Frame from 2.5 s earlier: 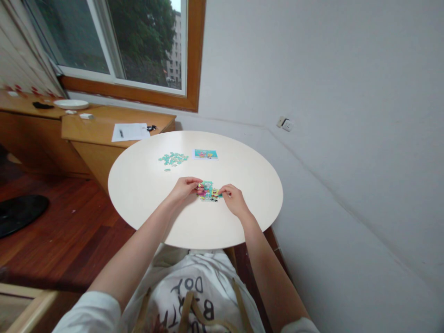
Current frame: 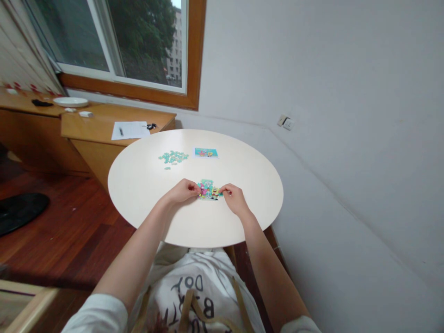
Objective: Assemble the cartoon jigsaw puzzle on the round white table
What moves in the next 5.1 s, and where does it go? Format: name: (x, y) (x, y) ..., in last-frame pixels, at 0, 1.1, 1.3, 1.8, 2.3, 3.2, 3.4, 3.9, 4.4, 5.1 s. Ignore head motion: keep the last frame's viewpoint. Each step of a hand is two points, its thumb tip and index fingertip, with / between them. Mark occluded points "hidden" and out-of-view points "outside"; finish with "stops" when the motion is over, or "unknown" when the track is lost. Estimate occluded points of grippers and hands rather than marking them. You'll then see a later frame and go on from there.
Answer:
left hand: (202, 194)/(201, 196) (200, 194)/(200, 197) (199, 194)/(201, 196) (202, 196)/(201, 196) (202, 195)/(201, 195) (199, 193)/(201, 195) (200, 195)/(200, 198) (200, 195)/(200, 197) (192, 180)/(192, 181) (182, 173)/(182, 174)
right hand: (225, 192)/(218, 194) (224, 192)/(218, 194) (224, 192)/(218, 194) (224, 192)/(218, 194) (224, 192)/(218, 194) (224, 192)/(218, 194) (225, 192)/(218, 194) (223, 190)/(215, 191) (214, 196)/(209, 187) (197, 172)/(204, 158)

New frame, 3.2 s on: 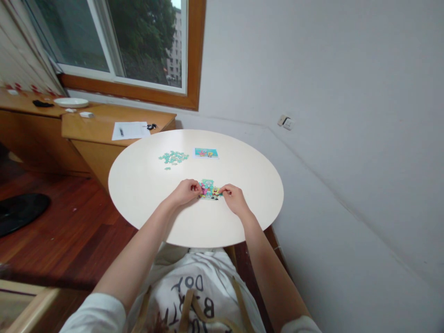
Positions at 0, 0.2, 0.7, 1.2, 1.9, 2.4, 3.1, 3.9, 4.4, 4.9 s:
left hand: (199, 193)/(202, 195) (201, 196)/(201, 198) (201, 195)/(200, 197) (192, 180)/(192, 181) (183, 173)/(182, 175) (182, 173)/(182, 175) (182, 173)/(182, 175) (182, 173)/(182, 175) (182, 173)/(182, 175) (190, 178)/(192, 179)
right hand: (225, 192)/(218, 194) (225, 192)/(218, 194) (223, 190)/(215, 191) (214, 196)/(209, 187) (198, 172)/(204, 158) unknown

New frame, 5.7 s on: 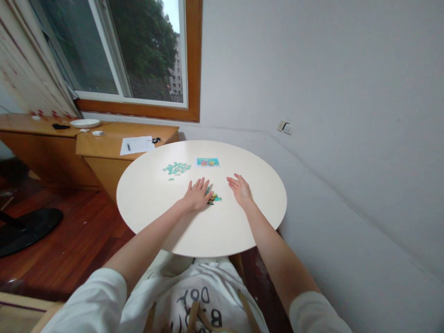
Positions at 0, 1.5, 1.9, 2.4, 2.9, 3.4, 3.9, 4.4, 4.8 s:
small turquoise jigsaw piece: hidden hidden hidden (168, 170) (168, 155) (165, 160) hidden hidden hidden
left hand: (212, 190)/(209, 180) (168, 176)/(169, 172) (169, 172)/(168, 174) (168, 175)/(169, 175) (169, 157)/(168, 154) (163, 158)/(162, 156) (177, 170)/(177, 170) (177, 173)/(177, 173) (177, 173)/(179, 174)
right hand: (239, 174)/(234, 174) (227, 177)/(224, 180) (227, 176)/(224, 180) (197, 203)/(192, 191) (201, 196)/(196, 185) (203, 196)/(198, 184) stops

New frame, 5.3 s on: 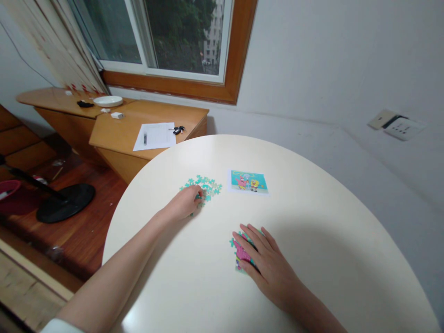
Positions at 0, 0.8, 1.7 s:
small turquoise jigsaw piece: hidden (202, 196) (194, 186)
left hand: (199, 199)/(202, 198) (197, 200)/(203, 203) (210, 190)/(198, 190)

